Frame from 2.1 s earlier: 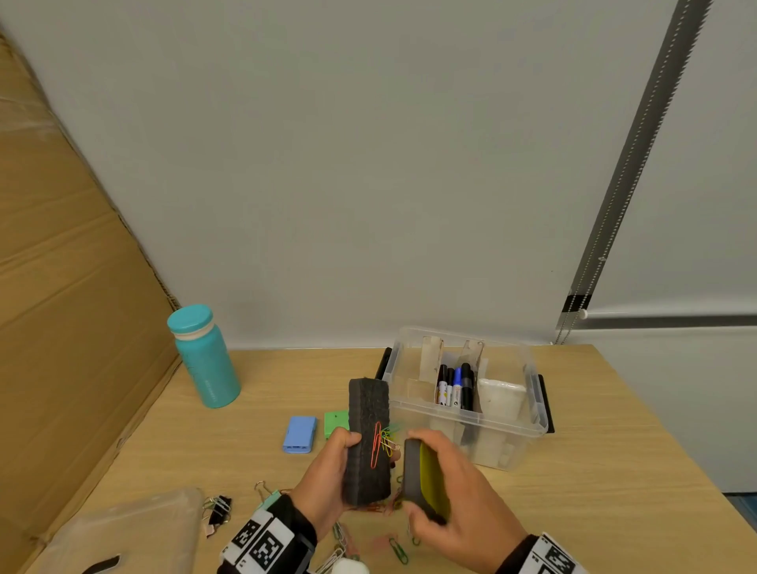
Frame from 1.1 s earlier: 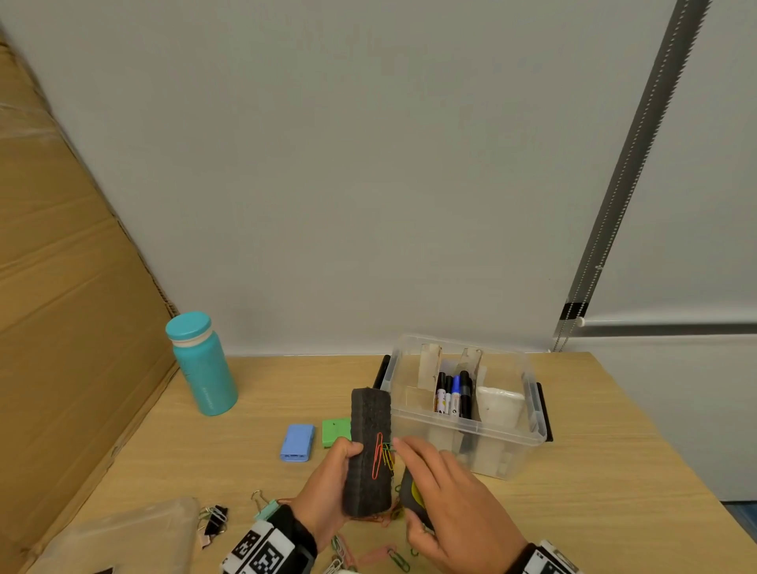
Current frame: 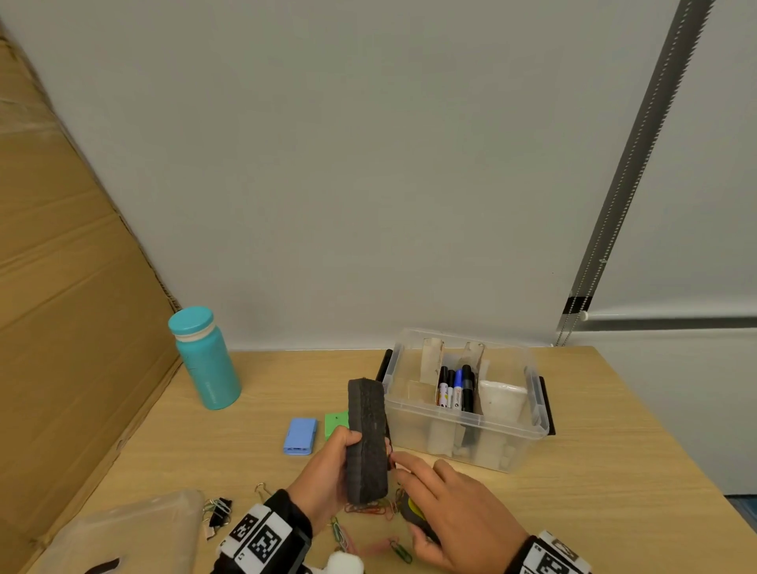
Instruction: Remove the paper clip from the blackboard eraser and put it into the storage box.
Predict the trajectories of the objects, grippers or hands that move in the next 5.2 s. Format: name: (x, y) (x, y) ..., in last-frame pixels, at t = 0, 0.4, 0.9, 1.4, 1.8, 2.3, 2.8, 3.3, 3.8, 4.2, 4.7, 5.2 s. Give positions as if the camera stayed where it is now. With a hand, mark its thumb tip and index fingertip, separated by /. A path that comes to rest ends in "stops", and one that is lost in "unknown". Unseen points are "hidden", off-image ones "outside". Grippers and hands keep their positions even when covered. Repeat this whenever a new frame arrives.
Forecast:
blue-backed board eraser: (367, 440) (358, 443) (364, 443) (362, 444) (354, 453) (366, 465) (355, 462) (327, 469) (333, 463) (331, 465) (344, 466) (330, 461)
yellow-backed board eraser: (413, 512) (429, 477) (421, 465) (413, 478) (440, 477) (398, 472) (382, 472) (356, 472) (366, 467) (364, 466) (375, 466) (360, 461)
bunch of green and yellow paper clips: hidden hidden hidden hidden (441, 494) (408, 483) (395, 479) (373, 473) (381, 464) (378, 463) (389, 467) (374, 467)
left hand: (361, 434)/(390, 440) (350, 434)/(380, 441) (353, 432)/(382, 441) (349, 433)/(379, 445) (349, 448)/(374, 451) (374, 473)/(386, 454) (389, 482)/(387, 449) (367, 474)/(359, 454) (371, 471)/(369, 449) (377, 470)/(368, 450) (381, 471)/(381, 444) (367, 462)/(363, 441)
right hand: (407, 537)/(390, 477) (415, 495)/(393, 429) (391, 472)/(390, 456) (386, 489)/(381, 461) (412, 447)/(421, 440) (414, 438)/(405, 423) (411, 436)/(413, 413) (409, 501)/(404, 500) (390, 483)/(387, 475) (398, 486)/(389, 474) (389, 479)/(386, 459) (425, 497)/(404, 487)

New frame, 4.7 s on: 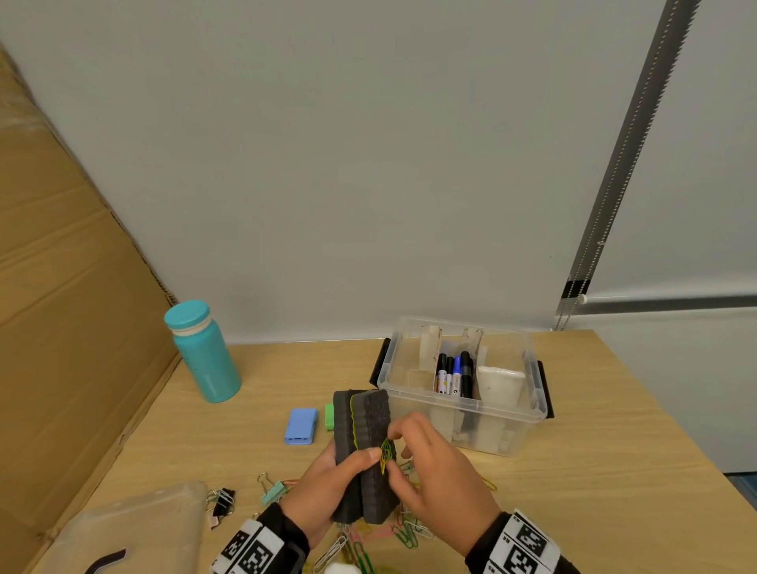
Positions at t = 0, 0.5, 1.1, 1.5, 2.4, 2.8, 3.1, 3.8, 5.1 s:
blue-backed board eraser: (343, 453) (329, 449) (324, 448) (293, 454) (274, 466) (279, 468) (281, 466) (305, 458) (287, 464)
yellow-backed board eraser: (374, 453) (359, 449) (356, 447) (322, 454) (301, 464) (305, 465) (309, 463) (331, 453) (316, 461)
black eraser with printed label: (369, 423) (369, 423) (369, 423) (369, 423) (343, 406) (351, 442) (371, 446) (349, 452) (395, 348)
left hand: (379, 457)/(380, 432) (365, 449)/(362, 429) (359, 449)/(363, 427) (331, 449)/(332, 433) (312, 455)/(307, 444) (315, 458)/(310, 447) (317, 455)/(313, 444) (359, 457)/(367, 446) (327, 444)/(336, 451)
right hand: (388, 466)/(384, 446) (424, 482)/(404, 473) (401, 486)/(397, 480) (405, 463)/(400, 460) (367, 461)/(361, 429) (399, 487)/(405, 424) (425, 486)/(425, 436) (380, 507)/(367, 450) (427, 378)/(422, 351)

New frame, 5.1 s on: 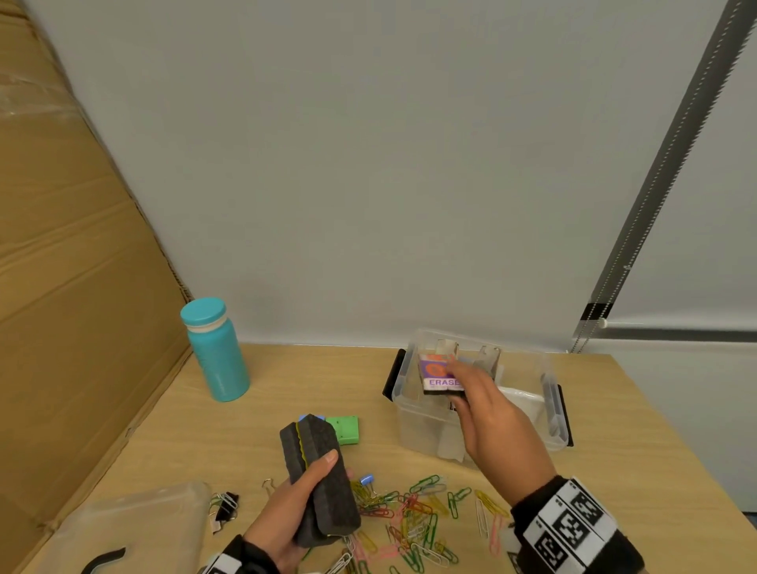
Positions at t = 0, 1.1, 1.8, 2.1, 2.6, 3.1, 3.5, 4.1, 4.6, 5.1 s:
blue-backed board eraser: (296, 473) (305, 487) (319, 477) (344, 454) (330, 461) (323, 473) (329, 476) (437, 366) (448, 378) (460, 390)
yellow-backed board eraser: (326, 473) (336, 487) (347, 462) (365, 445) (426, 376) (418, 394) (429, 397) (429, 397) hidden hidden
black eraser with printed label: (440, 373) (416, 401) (427, 425) (427, 425) (427, 425) (427, 425) hidden hidden hidden hidden
left hand: (338, 456)/(346, 464) (351, 472)/(354, 473) (339, 451)/(357, 453) (363, 445)/(364, 438) (339, 437)/(343, 437) (333, 445)/(342, 466) (348, 475)/(343, 452) (432, 383)/(418, 352) (439, 381)/(429, 369) (430, 400)/(439, 372)
right hand: (448, 397)/(444, 368) (430, 391)/(407, 389) (407, 482)/(379, 439) (388, 515)/(350, 488) (438, 410)/(427, 377) (437, 399)/(433, 395) (442, 386)/(431, 378) (529, 415)/(545, 378) (531, 416)/(542, 382) (530, 417)/(540, 382)

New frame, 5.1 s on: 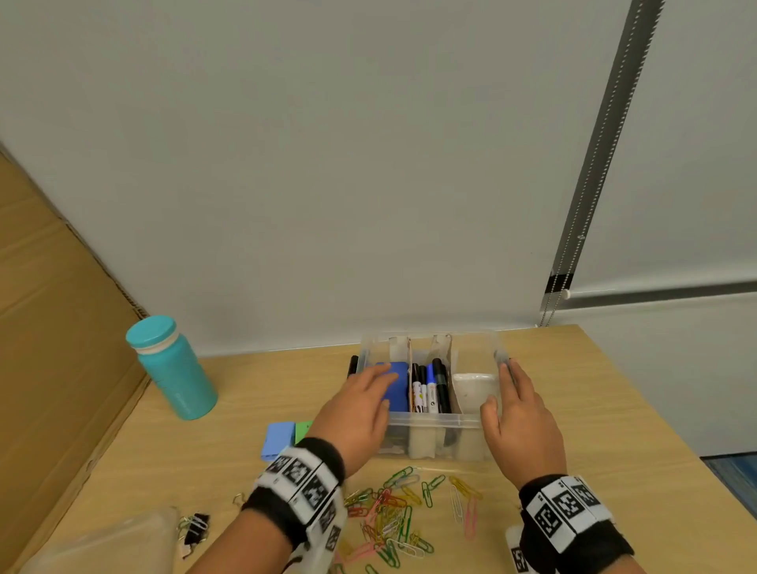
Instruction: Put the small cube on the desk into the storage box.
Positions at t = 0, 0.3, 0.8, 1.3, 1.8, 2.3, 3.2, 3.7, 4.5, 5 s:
small green cube: (303, 432) (303, 432) (303, 432) (291, 438) (379, 334) (381, 381) (369, 385) stops
small blue cube: (278, 440) (278, 440) (286, 440) (290, 440) (285, 441) (287, 438) (410, 348) (367, 391) (366, 420) (367, 414)
left hand: (389, 395)/(398, 365) (276, 455)/(273, 416) (285, 458)/(288, 416) (291, 451)/(286, 426) (287, 453)/(285, 416) (290, 457)/(287, 414) (384, 385)/(368, 337) (356, 410)/(344, 368) (357, 412)/(345, 371) (335, 408)/(328, 383)
right hand: (490, 399)/(500, 362) (475, 399)/(480, 365) (322, 446)/(299, 405) (325, 451)/(312, 434) (395, 344)/(394, 323) (390, 362)/(387, 353) (392, 350)/(400, 336) (368, 391)/(362, 378) (376, 411)/(376, 412) (394, 401)/(382, 405)

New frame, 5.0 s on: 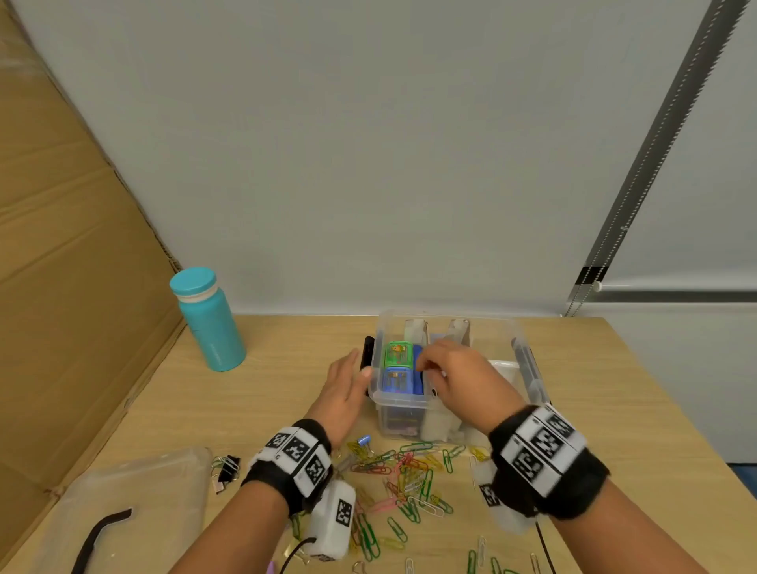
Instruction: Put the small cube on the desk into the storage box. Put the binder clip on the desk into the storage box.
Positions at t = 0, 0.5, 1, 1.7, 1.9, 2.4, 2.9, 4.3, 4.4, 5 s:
teal binder clip: hidden outside outside outside outside (419, 568) hidden hidden hidden hidden
small teal binder clip: (336, 443) (336, 443) (336, 443) (336, 443) (339, 445) (348, 455) (319, 427) hidden hidden hidden
mint green binder clip: hidden hidden hidden hidden hidden hidden hidden (276, 462) (273, 464) (298, 448)
left hand: (369, 370)/(360, 347) (361, 441)/(377, 425) (336, 445)/(347, 442) (316, 427)/(311, 434) (318, 453)/(322, 440) (321, 448)/(344, 454) (311, 435)/(310, 427) (269, 471)/(283, 448) (267, 468)/(280, 451) (298, 452)/(302, 441)
right hand: (430, 368)/(416, 371) (491, 412)/(477, 398) (443, 478)/(433, 434) outside/(399, 560) outside/(400, 562) (425, 558)/(417, 555) outside (290, 461)/(309, 447) (292, 459)/(309, 447) (472, 331)/(479, 340)

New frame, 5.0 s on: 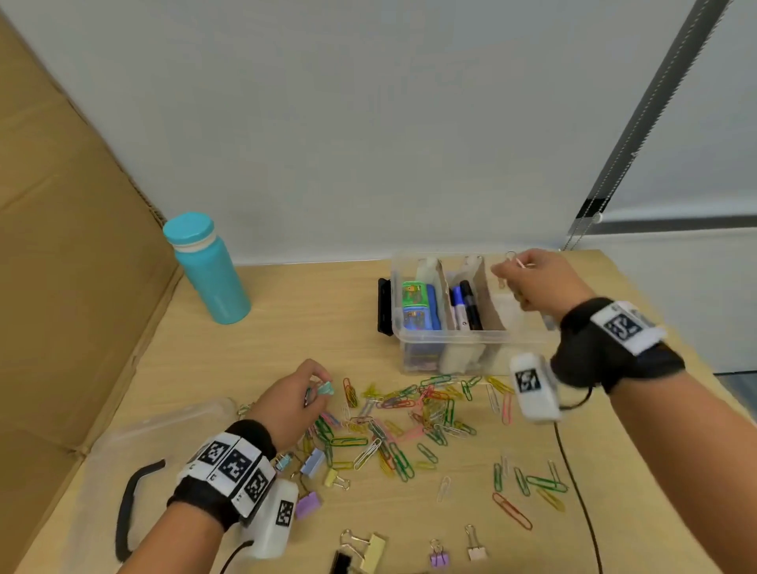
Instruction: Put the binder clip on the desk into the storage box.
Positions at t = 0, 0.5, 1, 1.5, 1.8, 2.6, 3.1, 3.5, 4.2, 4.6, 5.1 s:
mint green binder clip: (325, 389) (385, 375) hidden hidden hidden hidden hidden hidden hidden hidden hidden
black binder clip: (260, 414) (260, 414) (260, 414) (260, 414) (259, 405) (258, 384) (229, 396) (248, 392) (282, 383) (352, 357) (396, 343)
light blue binder clip: (312, 463) (312, 463) (312, 463) (312, 463) (312, 463) (309, 464) (340, 415) hidden hidden hidden hidden
small pale pink binder clip: hidden hidden hidden hidden hidden (249, 426) (249, 426) (250, 424) (317, 381) (388, 352) (429, 339)
small blue and lilac binder clip: (283, 462) (283, 462) (283, 462) (283, 462) (283, 462) (283, 462) (283, 462) (283, 462) (327, 424) hidden hidden
left hand: (326, 393)/(328, 383) (393, 381)/(397, 368) (520, 268)/(519, 254) (492, 276)/(497, 261) (279, 372)/(286, 354) (265, 392)/(267, 377) (250, 395)/(254, 390) (250, 427)/(239, 410) (315, 391)/(313, 377) (384, 363)/(386, 349) (425, 353)/(428, 337)
right hand: (494, 265)/(502, 273) (548, 287)/(538, 276) (547, 318)/(544, 285) (546, 318)/(545, 288) (547, 319)/(546, 290) (303, 468)/(302, 433) (336, 405)/(317, 405) (288, 438)/(296, 415) (335, 431)/(343, 425) (509, 263)/(514, 272) (530, 273)/(528, 252)

